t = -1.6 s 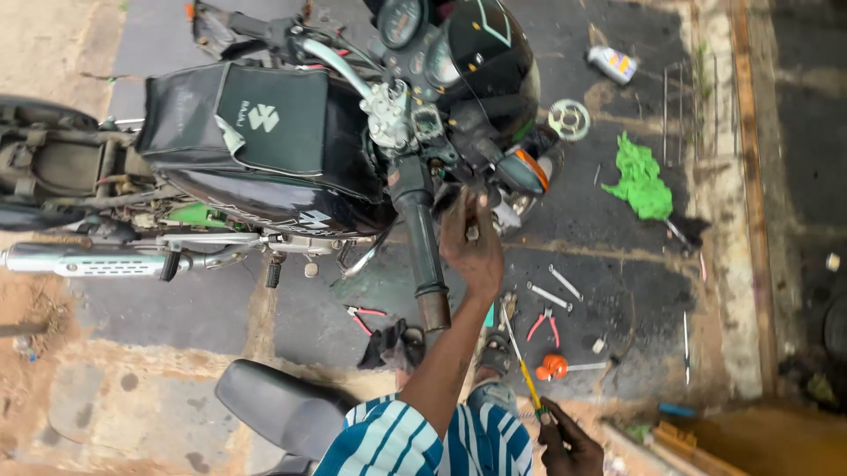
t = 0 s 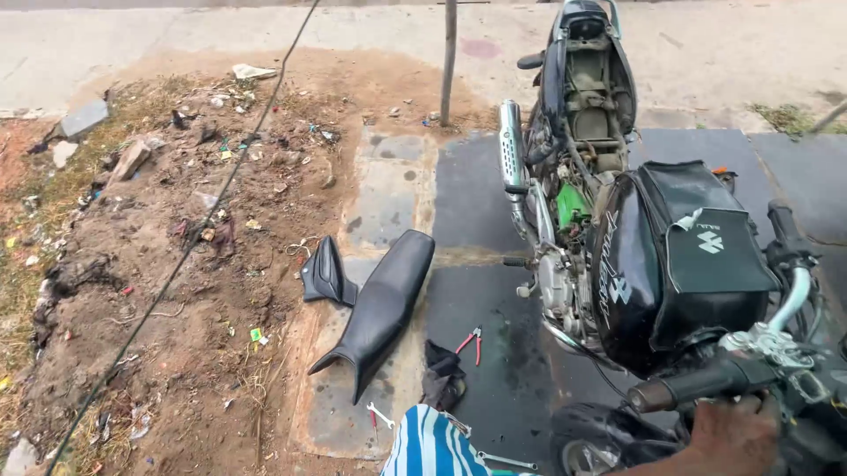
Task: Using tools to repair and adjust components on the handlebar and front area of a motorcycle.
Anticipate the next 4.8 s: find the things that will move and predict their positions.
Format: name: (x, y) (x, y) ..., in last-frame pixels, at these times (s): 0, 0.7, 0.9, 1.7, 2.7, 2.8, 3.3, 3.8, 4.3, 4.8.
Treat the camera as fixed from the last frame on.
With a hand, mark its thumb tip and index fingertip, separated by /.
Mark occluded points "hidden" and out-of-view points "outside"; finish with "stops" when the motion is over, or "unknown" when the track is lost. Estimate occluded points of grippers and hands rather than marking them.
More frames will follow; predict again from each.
large red-handled circlip pliers: (471, 342) (471, 342) (471, 342) (471, 342) outside outside outside (720, 434) (742, 416) (783, 434)
left hand: (761, 431)/(755, 416) (732, 386)/(736, 347) (737, 385)/(740, 345) (491, 405)/(486, 398) outside outside outside (728, 422)/(735, 426) (694, 399)/(726, 409) (720, 415)/(753, 436)

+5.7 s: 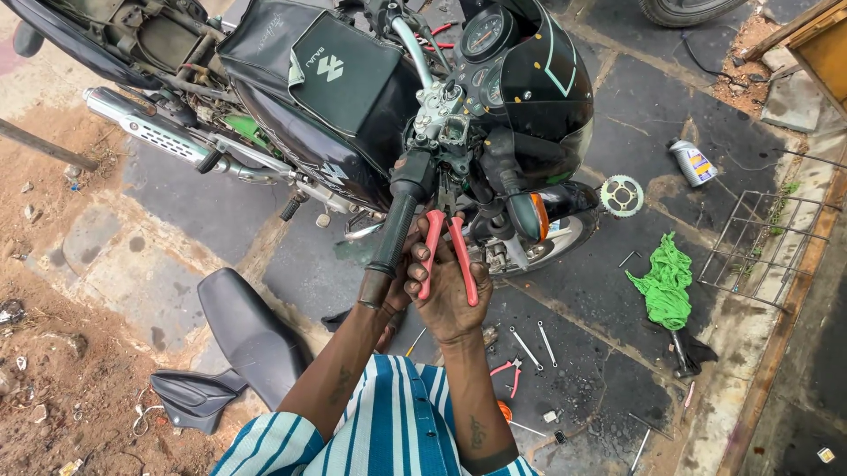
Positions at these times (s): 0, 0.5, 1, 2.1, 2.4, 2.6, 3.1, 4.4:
large red-handled circlip pliers: (446, 233) (455, 235) (452, 235) (465, 251) (464, 251) (475, 260) (456, 224) (454, 224)
left hand: (414, 239)/(440, 218) (419, 236)/(434, 224) (424, 163)/(420, 152) (449, 161)/(444, 162) (449, 155)/(446, 160) (447, 156)/(443, 158) (448, 188)/(437, 130) (452, 185)/(454, 144)
right hand: (480, 265)/(424, 223) (486, 265)/(430, 231) (484, 268)/(427, 236) (494, 287)/(445, 249) (500, 294)/(448, 249) (507, 304)/(457, 259) (492, 258)/(437, 221) (490, 260)/(434, 220)

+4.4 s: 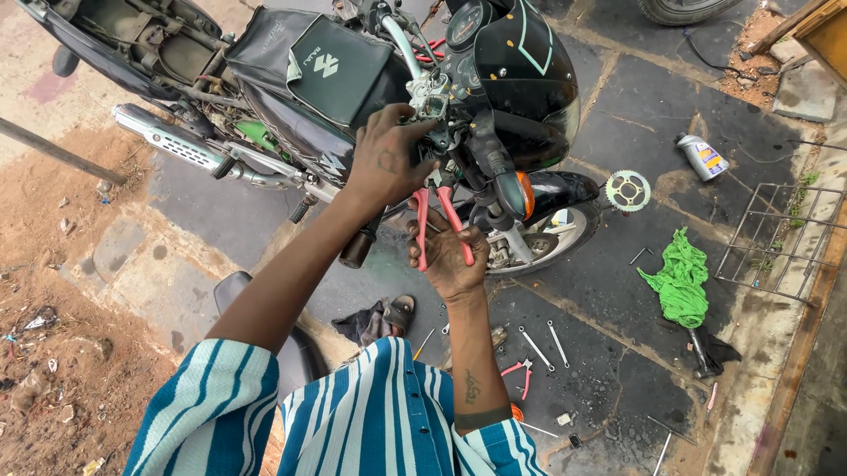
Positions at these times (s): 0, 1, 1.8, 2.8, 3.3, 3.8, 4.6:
large red-handled circlip pliers: (435, 206) (499, 316) (510, 375) (506, 380) (502, 379) (505, 381) (498, 381)
left hand: (429, 165)/(428, 124) (468, 235)/(471, 217) (499, 300)/(509, 289) (493, 304)/(504, 293) (491, 305)/(501, 295) (488, 307)/(497, 295) (483, 312)/(494, 299)
right hand: (466, 235)/(412, 200) (484, 368)/(477, 312) (490, 410)/(488, 395) (485, 412)/(490, 397) (480, 409)/(485, 391) (483, 413)/(493, 394) (478, 413)/(493, 388)

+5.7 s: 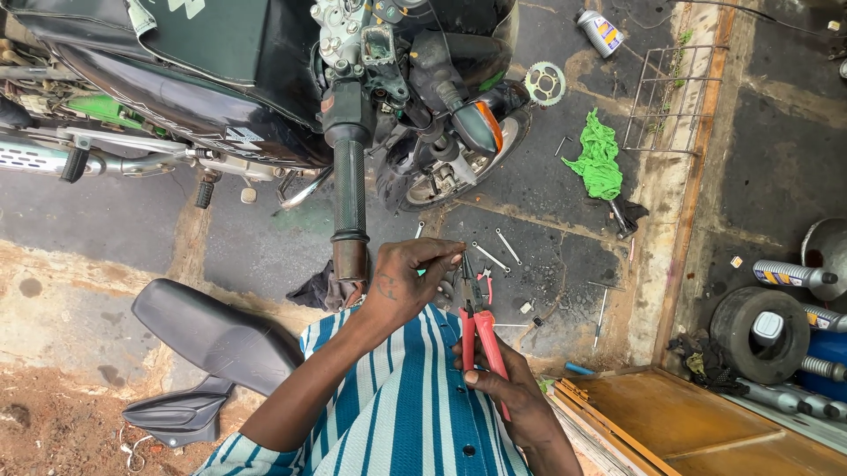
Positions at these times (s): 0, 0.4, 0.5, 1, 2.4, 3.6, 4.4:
large red-handled circlip pliers: (475, 323) (472, 319) (472, 319) (470, 302) (418, 242) (404, 321) (400, 287)
red-handled circlip pliers: (487, 280) (487, 280) (487, 280) (487, 280) (487, 280) (487, 280) (464, 299)
left hand: (455, 262)/(464, 247) (456, 258)/(461, 244) (456, 258)/(461, 244) (444, 270)/(450, 238) (390, 277)/(399, 257) (396, 314)/(394, 309) (411, 320)/(407, 315)
right hand: (468, 379)/(461, 348) (472, 380)/(462, 340) (473, 375)/(461, 338) (477, 346)/(448, 315) (431, 273)/(427, 260) (371, 342)/(369, 343) (447, 303)/(471, 303)

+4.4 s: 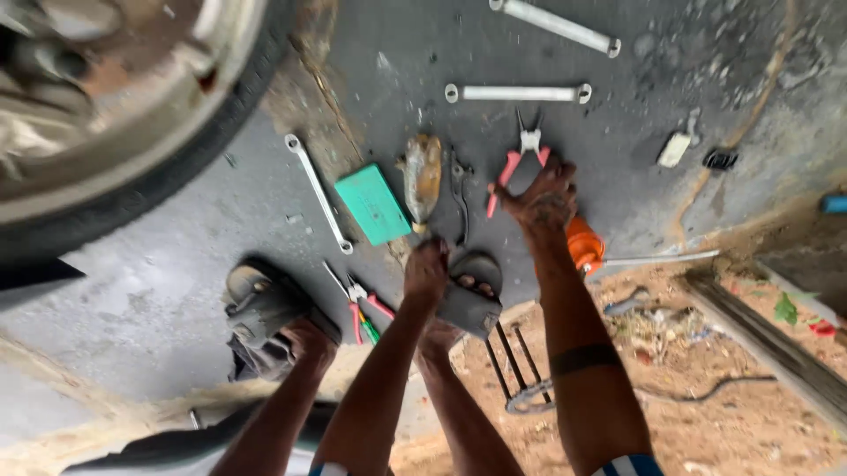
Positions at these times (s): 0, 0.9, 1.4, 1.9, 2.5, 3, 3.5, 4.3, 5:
red-handled circlip pliers: (527, 159) (423, 444) outside outside outside outside outside outside outside
left hand: (444, 256)/(433, 250) (376, 334)/(387, 312) (315, 363)/(333, 333) (293, 359)/(306, 331) (289, 363)/(300, 333) (281, 371)/(287, 346) (257, 383)/(268, 362) (201, 429)/(209, 400) outside
right hand: (494, 192)/(548, 157) outside/(449, 405) outside/(398, 467) outside/(387, 467) outside/(382, 475) outside outside outside outside

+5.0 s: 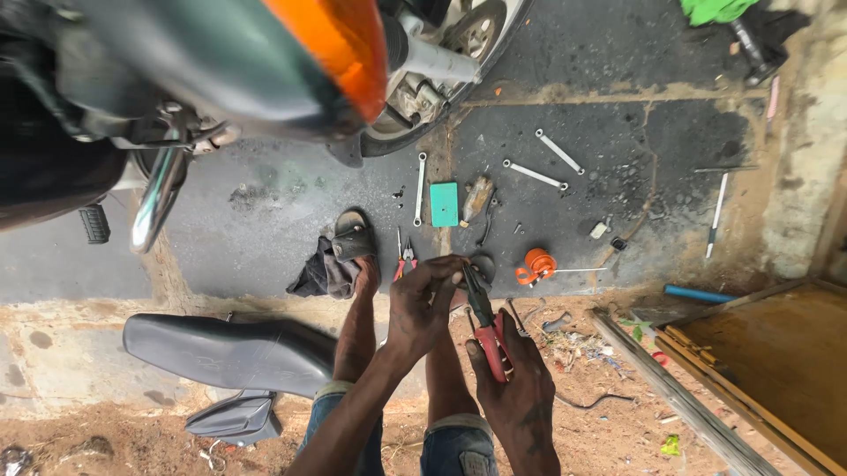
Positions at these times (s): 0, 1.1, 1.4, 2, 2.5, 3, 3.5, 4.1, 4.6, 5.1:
red-handled circlip pliers: (488, 329) outside (543, 458) (390, 342) (351, 309) outside outside outside outside outside
left hand: (455, 278)/(457, 269) outside outside/(529, 446) (357, 313)/(396, 254) (301, 270)/(355, 201) (11, 299)/(49, 183) outside unknown
right hand: (472, 350)/(503, 316) outside outside/(526, 449) (365, 415)/(385, 382) (332, 360)/(344, 349) outside/(2, 150) outside outside/(28, 148) outside/(17, 92) outside

